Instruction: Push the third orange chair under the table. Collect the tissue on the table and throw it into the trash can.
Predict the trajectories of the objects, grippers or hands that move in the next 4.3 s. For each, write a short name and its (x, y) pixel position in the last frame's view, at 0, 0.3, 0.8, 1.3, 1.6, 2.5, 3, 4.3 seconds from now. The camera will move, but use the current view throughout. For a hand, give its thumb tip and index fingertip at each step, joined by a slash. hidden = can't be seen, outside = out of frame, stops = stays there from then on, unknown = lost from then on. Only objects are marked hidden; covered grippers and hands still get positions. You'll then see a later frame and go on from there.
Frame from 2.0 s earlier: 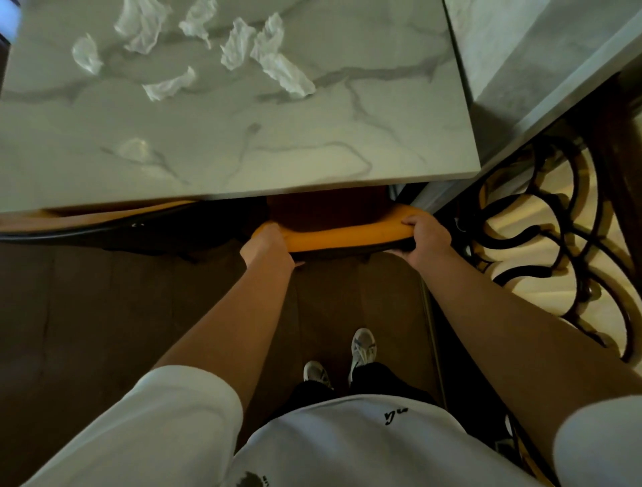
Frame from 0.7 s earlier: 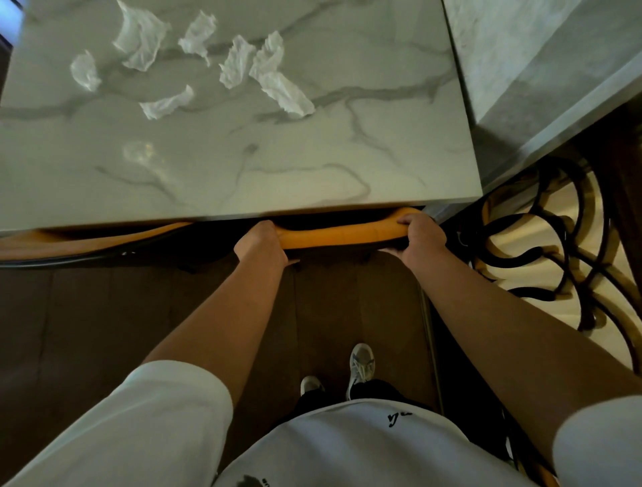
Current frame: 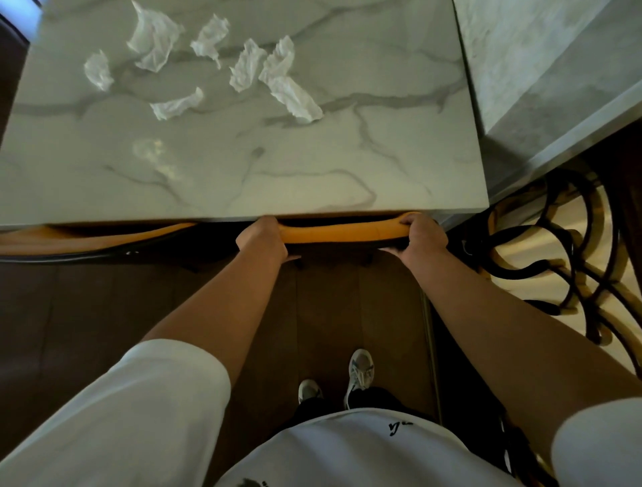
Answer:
orange chair with black back: (343, 233) (342, 232) (264, 207) stops
left hand: (285, 218)/(274, 225) (280, 220)/(274, 225) (260, 330)/(260, 340) (124, 410)/(123, 404) (9, 426)/(11, 422) outside outside (25, 29)/(35, 34)
right hand: (394, 222)/(406, 219) (400, 216)/(406, 220) (350, 291)/(347, 297) (172, 366)/(195, 330) (42, 380)/(64, 341) outside outside (30, 56)/(37, 62)

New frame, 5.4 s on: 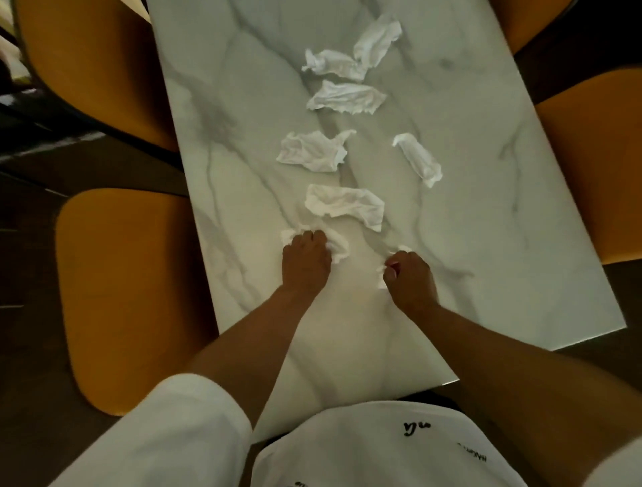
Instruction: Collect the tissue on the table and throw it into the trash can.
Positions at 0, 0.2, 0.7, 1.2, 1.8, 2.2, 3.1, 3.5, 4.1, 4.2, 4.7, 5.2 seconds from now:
crumpled white tissue: (395, 264) (366, 244) hidden hidden hidden hidden hidden hidden hidden hidden hidden hidden
crumpled white tissue: (321, 244) (304, 267) (279, 256) hidden hidden hidden hidden hidden hidden hidden hidden hidden
crumpled white tissue: (346, 204) (346, 204) (343, 204) (398, 152) (390, 150) (383, 153) (382, 155) (375, 109) (360, 62) (358, 91) (370, 148) (421, 181)
crumpled white tissue: (315, 151) (315, 151) (315, 151) (322, 144) (331, 140) hidden hidden hidden hidden hidden hidden hidden
crumpled white tissue: (418, 159) (418, 159) (418, 159) (419, 152) (420, 143) (415, 136) (412, 138) hidden hidden hidden hidden hidden
crumpled white tissue: (346, 97) (346, 97) (346, 97) (346, 97) (346, 97) (361, 91) hidden hidden hidden hidden hidden hidden
crumpled white tissue: (334, 63) (334, 63) (334, 63) (334, 63) (334, 63) (334, 63) (306, 50) (309, 69) (310, 71) (315, 81) (337, 147) (377, 190)
crumpled white tissue: (377, 41) (377, 41) (377, 41) (377, 41) (377, 41) (377, 41) (377, 41) (377, 41) (382, 62) hidden hidden hidden
left hand: (324, 255)/(317, 252) (303, 281)/(295, 284) (281, 264)/(277, 255) (314, 170)/(310, 154) (319, 159)/(317, 150) (335, 122)/(337, 112) (313, 91)/(312, 80) (309, 103)/(313, 90) (313, 97)/(314, 85) (314, 97)/(314, 84) (332, 162)/(327, 151) (377, 189)/(368, 183)
right hand: (391, 270)/(388, 265) (365, 239)/(366, 217) (350, 216)/(349, 207) (408, 173)/(412, 167) (399, 164)/(404, 164) (396, 168)/(399, 156) (394, 167)/(397, 160) (386, 114)/(389, 109) (364, 85)/(377, 78) (363, 102)/(375, 102) (374, 149)/(384, 154) (425, 192)/(431, 194)

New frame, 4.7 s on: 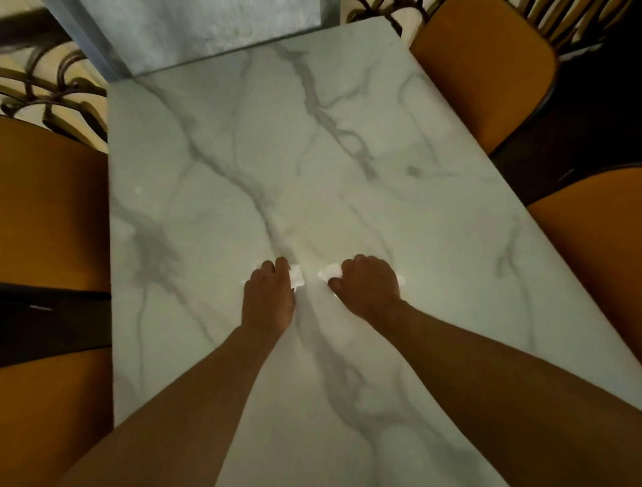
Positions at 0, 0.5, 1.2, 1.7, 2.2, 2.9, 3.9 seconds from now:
crumpled white tissue: (332, 273) (393, 322) outside outside outside outside (509, 472)
crumpled white tissue: (293, 275) (337, 342) outside outside outside outside outside
left hand: (288, 294)/(281, 281) (331, 344)/(322, 334) outside outside outside outside outside
right hand: (335, 277)/(351, 277) (400, 338)/(410, 337) outside outside outside outside (514, 478)/(513, 466)

